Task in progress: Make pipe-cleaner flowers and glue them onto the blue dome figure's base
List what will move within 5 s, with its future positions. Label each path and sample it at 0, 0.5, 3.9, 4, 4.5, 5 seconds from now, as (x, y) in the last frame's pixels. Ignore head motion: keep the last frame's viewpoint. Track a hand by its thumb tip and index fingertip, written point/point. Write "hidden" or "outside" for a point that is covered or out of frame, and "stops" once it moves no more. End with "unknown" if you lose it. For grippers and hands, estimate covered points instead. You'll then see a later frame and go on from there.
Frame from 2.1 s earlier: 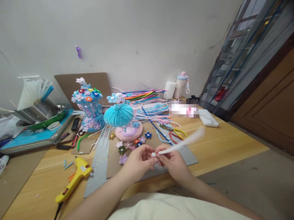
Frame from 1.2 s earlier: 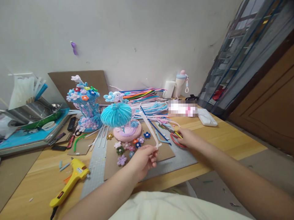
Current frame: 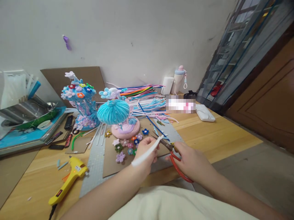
white pipe cleaner: (147, 152) (155, 127) hidden hidden hidden hidden
red and yellow scissors: (175, 154) (176, 150) (182, 133) stops
left hand: (162, 139)/(156, 145) (163, 137)/(160, 139) (99, 184)/(99, 185) (98, 185)/(100, 186) (98, 188)/(101, 185) (97, 191)/(102, 188)
right hand: (169, 155)/(176, 155) (168, 148)/(176, 151) (181, 133)/(185, 135) stops

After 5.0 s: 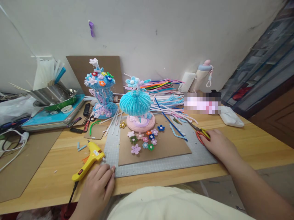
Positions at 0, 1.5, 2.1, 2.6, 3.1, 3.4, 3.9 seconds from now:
small white pipe-cleaner ball: hidden (139, 164) (140, 162) (142, 163) (142, 163) (145, 161) (149, 155)
left hand: (113, 176)/(117, 173) (140, 164)/(137, 162) (139, 164)/(136, 160) (137, 165)/(140, 161) (140, 167)/(143, 162) (100, 157)/(92, 152) (99, 166)/(97, 161)
right hand: (200, 133)/(203, 137) (141, 166)/(142, 166) (143, 163)/(144, 165) (145, 163)/(144, 164) (146, 165)/(145, 165) (149, 163)/(150, 163) (147, 155)/(151, 155)

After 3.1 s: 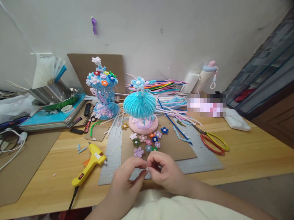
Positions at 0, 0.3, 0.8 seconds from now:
small white pipe-cleaner ball: (147, 169) (150, 167) (155, 159)
left hand: (145, 172)/(149, 168) (102, 161)/(93, 155) (101, 170)/(99, 165)
right hand: (151, 170)/(150, 170) (154, 169)/(155, 169) (152, 160)/(156, 160)

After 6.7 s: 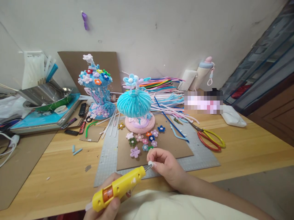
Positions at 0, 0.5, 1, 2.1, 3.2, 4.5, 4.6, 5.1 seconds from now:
small white pipe-cleaner ball: (150, 164) (150, 165) (151, 161) (177, 137) (153, 159) (148, 159) (148, 159) (146, 155)
yellow glue gun: (120, 186) (119, 185) (120, 182) (85, 159) (83, 163) stops
lilac pipe-cleaner flower: (135, 152) (135, 152) (135, 152) (135, 152) (146, 159) (146, 159) (146, 159) (146, 156)
left hand: (119, 193)/(129, 192) (118, 193)/(130, 192) (115, 188)/(126, 191) (103, 159)/(104, 156) (145, 157)/(143, 153) (149, 164)/(143, 158) (149, 164)/(143, 158) (143, 157)/(139, 154)
right hand: (149, 166)/(152, 165) (148, 167)/(151, 165) (149, 163)/(151, 162) (175, 138)/(177, 141) (151, 158)/(152, 159) (153, 160)/(150, 164) (153, 160)/(150, 164) (149, 154)/(150, 160)

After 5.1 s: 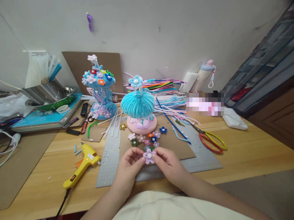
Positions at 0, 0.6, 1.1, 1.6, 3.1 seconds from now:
lilac pipe-cleaner flower: (149, 156) (147, 160) (146, 162) (147, 160) hidden
left hand: (146, 157)/(142, 154) (152, 159)/(150, 160) (152, 160)/(148, 164) (152, 157)/(147, 159) (134, 127)/(138, 122)
right hand: (152, 155)/(153, 161) (151, 159)/(153, 169) (151, 160)/(152, 170) (155, 166)/(151, 166) (147, 120)/(146, 119)

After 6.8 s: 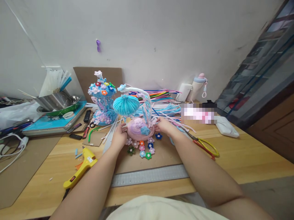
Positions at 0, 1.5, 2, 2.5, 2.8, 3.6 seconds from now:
left hand: (125, 133)/(126, 125) (138, 124)/(137, 126) (136, 125)/(137, 124) (139, 127)/(142, 124) (136, 126)/(138, 126) (139, 127)/(141, 125)

